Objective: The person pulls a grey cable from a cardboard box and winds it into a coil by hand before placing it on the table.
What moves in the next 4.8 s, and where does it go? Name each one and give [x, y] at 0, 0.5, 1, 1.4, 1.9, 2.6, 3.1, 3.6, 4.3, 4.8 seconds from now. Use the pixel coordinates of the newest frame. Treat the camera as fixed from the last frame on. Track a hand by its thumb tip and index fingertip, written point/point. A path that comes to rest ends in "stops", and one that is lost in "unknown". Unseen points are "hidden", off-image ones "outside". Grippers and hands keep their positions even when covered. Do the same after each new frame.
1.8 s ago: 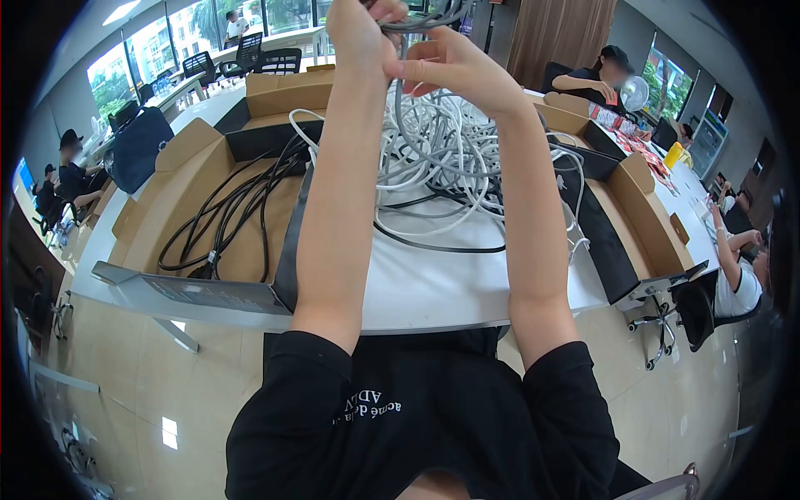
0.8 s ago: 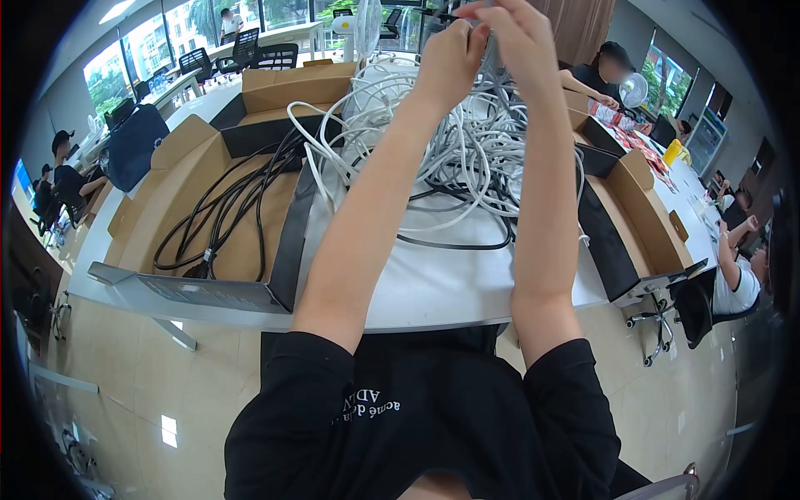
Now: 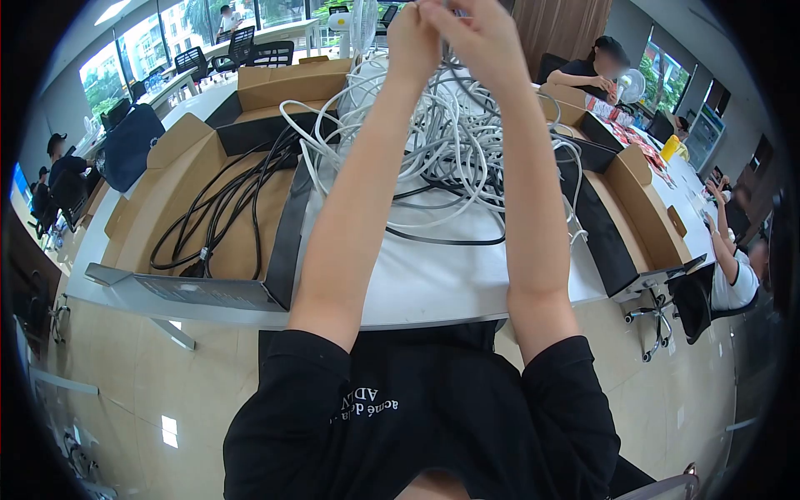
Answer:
grey cable: [448, 44] [443, 12] [392, 34] [411, 44] [421, 52] [453, 41] [485, 28] [465, 26] [456, 54] [446, 77]
left hand: [435, 15]/[429, 12] outside/[411, 2] outside/[329, 14] outside/[353, 8] outside/[381, 19] outside/[428, 6] [473, 13]/[468, 10] [443, 4]/[454, 13] [443, 8]/[435, 26] [452, 47]/[440, 43]
right hand: [436, 5]/outside [391, 39]/[381, 10] outside [448, 11]/[427, 13] [447, 21]/[438, 29] [505, 5]/outside [521, 6]/outside [492, 6]/[452, 4] [468, 6]/[471, 4] [446, 9]/[447, 38]

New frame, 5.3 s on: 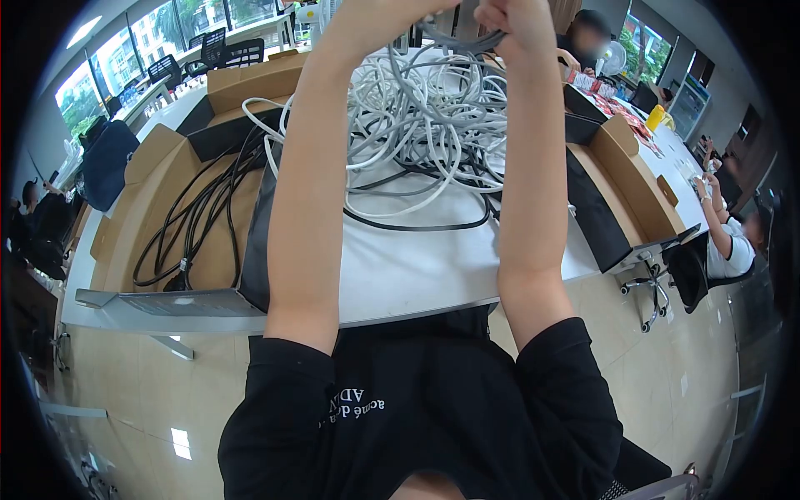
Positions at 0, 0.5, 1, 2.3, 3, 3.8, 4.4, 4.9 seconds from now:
grey cable: [462, 32] [431, 37] [430, 50] outside outside outside [447, 21] [438, 31]
left hand: outside outside outside/[420, 1] outside outside [470, 19]/outside outside [454, 2]/[429, 12]
right hand: outside outside outside/[422, 0] outside outside outside outside outside

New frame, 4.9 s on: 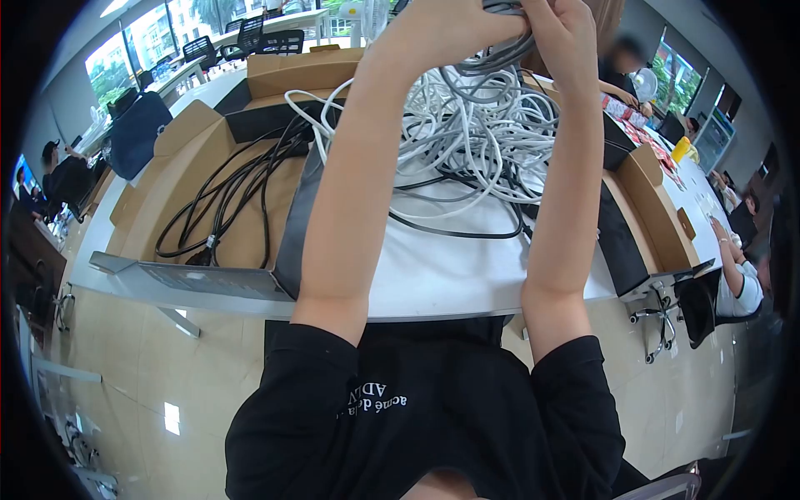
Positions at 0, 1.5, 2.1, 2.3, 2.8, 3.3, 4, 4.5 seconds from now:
grey cable: [498, 47] [523, 63] [556, 52] [582, 58] [557, 36] [503, 49] [559, 37] [511, 25]
left hand: [517, 23]/[489, 28] [528, 5]/outside [544, 37]/[511, 18] [570, 58]/[547, 84] outside/[554, 1] outside [560, 13]/[543, 22] outside
right hand: outside outside/[526, 10] outside/[587, 7] outside/[611, 32] outside/[583, 3] outside [621, 9]/[591, 31] outside

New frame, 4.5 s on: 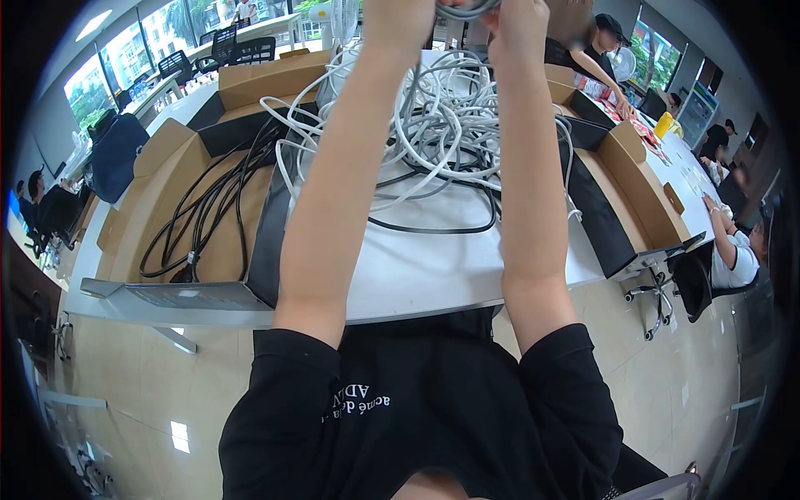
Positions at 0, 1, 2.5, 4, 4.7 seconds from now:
grey cable: [465, 10] [471, 63] [497, 15] [487, 27] [490, 11]
left hand: outside [469, 63]/[457, 39] [500, 4]/outside outside outside/[471, 6]
right hand: outside outside/[473, 10] outside outside outside/[520, 9]

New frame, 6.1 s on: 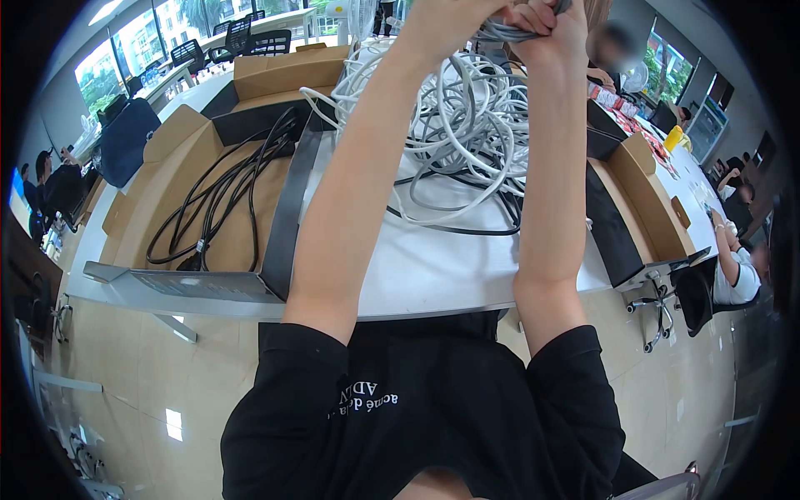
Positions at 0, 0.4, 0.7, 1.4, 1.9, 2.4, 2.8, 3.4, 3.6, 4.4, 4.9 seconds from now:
grey cable: [520, 25] [464, 39] [444, 63] [542, 30] [600, 24] [657, 44] [564, 28] [601, 33] [622, 28] [473, 16] [505, 24]
tangle of white cables: [456, 117] [456, 117] [456, 117] [454, 118] [453, 129] [440, 115] [454, 124] [449, 122] [448, 128] [457, 130] [457, 130]
left hand: outside outside/[447, 1] [460, 22]/[452, 18] [515, 18]/[502, 7] [489, 72]/[468, 50] [417, 12]/[405, 28] outside/[429, 15] [386, 2]/[380, 5] [403, 19]/[383, 23] outside outside
right hand: outside/[557, 6] outside outside/[459, 5] outside [657, 24]/[640, 17] [694, 68]/[683, 75] outside/[620, 13] [655, 14]/[645, 23] [667, 28]/[658, 27] outside outside

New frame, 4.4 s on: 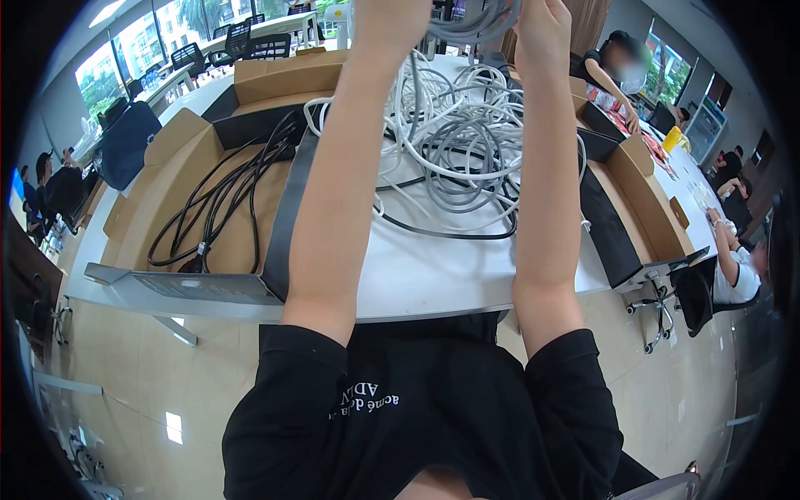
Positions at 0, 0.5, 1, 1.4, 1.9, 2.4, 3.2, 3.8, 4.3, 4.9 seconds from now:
grey cable: [470, 20] [502, 28] [498, 14] [441, 8] [526, 8] outside [465, 51] [479, 20] outside [432, 23]
left hand: outside outside outside outside [503, 19]/outside [525, 1]/outside [456, 20]/[454, 22] outside outside outside
right hand: outside outside outside outside outside outside [474, 42]/[464, 7] outside outside outside

